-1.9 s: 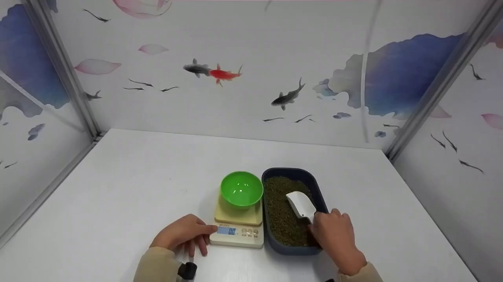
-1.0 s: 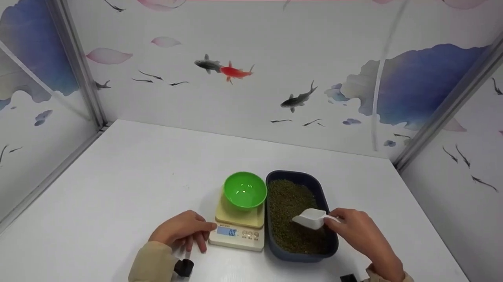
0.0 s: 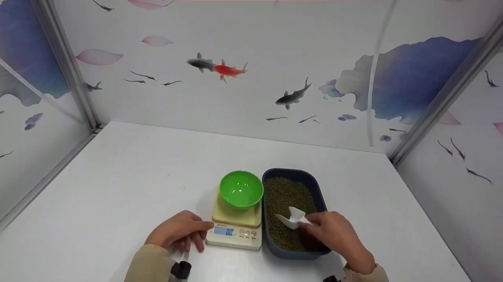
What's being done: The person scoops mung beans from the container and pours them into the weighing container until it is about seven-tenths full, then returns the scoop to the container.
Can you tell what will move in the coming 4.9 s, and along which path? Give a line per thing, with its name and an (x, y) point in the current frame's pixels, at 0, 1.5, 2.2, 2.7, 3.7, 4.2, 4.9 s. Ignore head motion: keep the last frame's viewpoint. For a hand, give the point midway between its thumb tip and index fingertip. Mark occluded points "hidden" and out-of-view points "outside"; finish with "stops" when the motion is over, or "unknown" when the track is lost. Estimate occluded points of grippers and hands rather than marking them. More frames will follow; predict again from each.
white plastic scoop: (295, 219) (288, 213) (290, 207) (291, 206) (292, 200) (296, 195) (299, 189)
right hand: (305, 226) (299, 222) (301, 219) (301, 219) (303, 214) (305, 211) (308, 209)

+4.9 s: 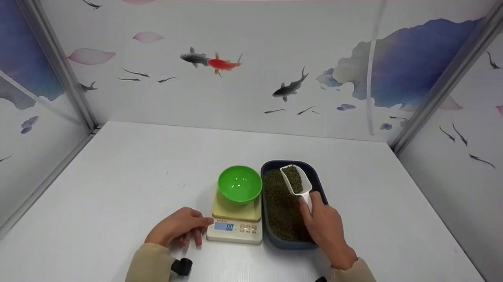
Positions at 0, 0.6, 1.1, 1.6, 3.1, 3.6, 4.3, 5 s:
white plastic scoop: (298, 182) (298, 180) (295, 181) (284, 180) (259, 177) (254, 181) (253, 182) (250, 183)
right hand: (308, 201) (309, 199) (307, 199) (295, 195) (270, 186) (266, 189) stops

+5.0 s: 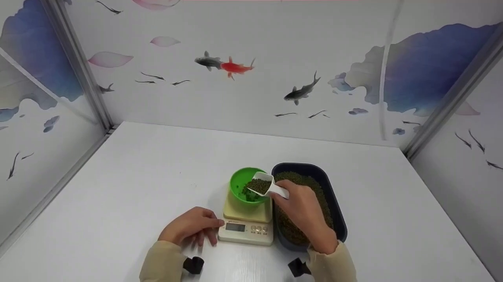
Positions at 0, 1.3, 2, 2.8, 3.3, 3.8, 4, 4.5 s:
white plastic scoop: (263, 185) (262, 178) (270, 176) (307, 187) (326, 197) (322, 203) (317, 204) (302, 205)
right hand: (276, 190) (277, 187) (283, 184) (324, 192) (341, 199) (336, 204) (331, 206) (315, 212)

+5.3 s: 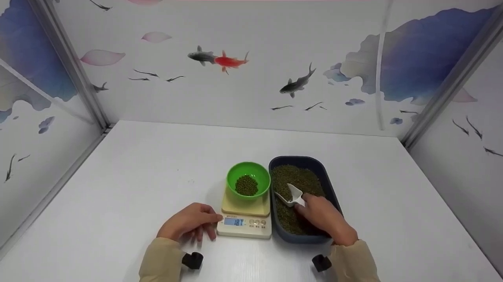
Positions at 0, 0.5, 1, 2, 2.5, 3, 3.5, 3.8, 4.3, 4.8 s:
white plastic scoop: (292, 197) (293, 193) (294, 187) (296, 181) (299, 176) (303, 170) (306, 164) (305, 165) (298, 166) (291, 168)
right hand: (301, 205) (303, 201) (305, 198) (306, 195) (309, 191) (312, 185) (313, 182) (313, 182) (309, 180) (303, 181)

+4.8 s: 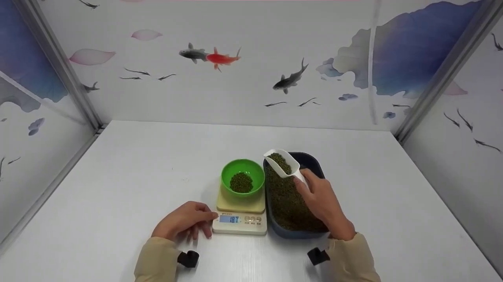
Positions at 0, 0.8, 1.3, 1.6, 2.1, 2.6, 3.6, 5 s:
white plastic scoop: (284, 164) (269, 166) (265, 167) (263, 167) (259, 168) (254, 171) (251, 173) (241, 174)
right hand: (297, 176) (284, 176) (278, 177) (276, 178) (271, 178) (266, 179) (263, 180) (259, 184)

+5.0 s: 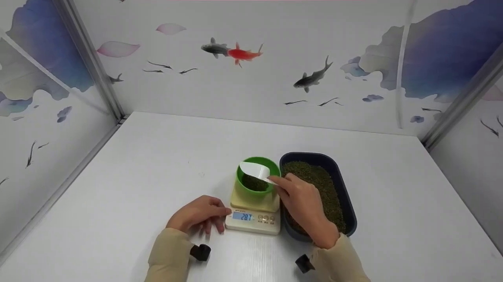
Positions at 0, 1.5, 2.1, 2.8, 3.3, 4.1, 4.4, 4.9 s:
white plastic scoop: (257, 172) (306, 164) (326, 179) (329, 193) (328, 192) (325, 192) stops
right hand: (275, 184) (321, 165) (340, 172) (343, 185) (342, 185) (339, 185) (339, 184) (336, 187)

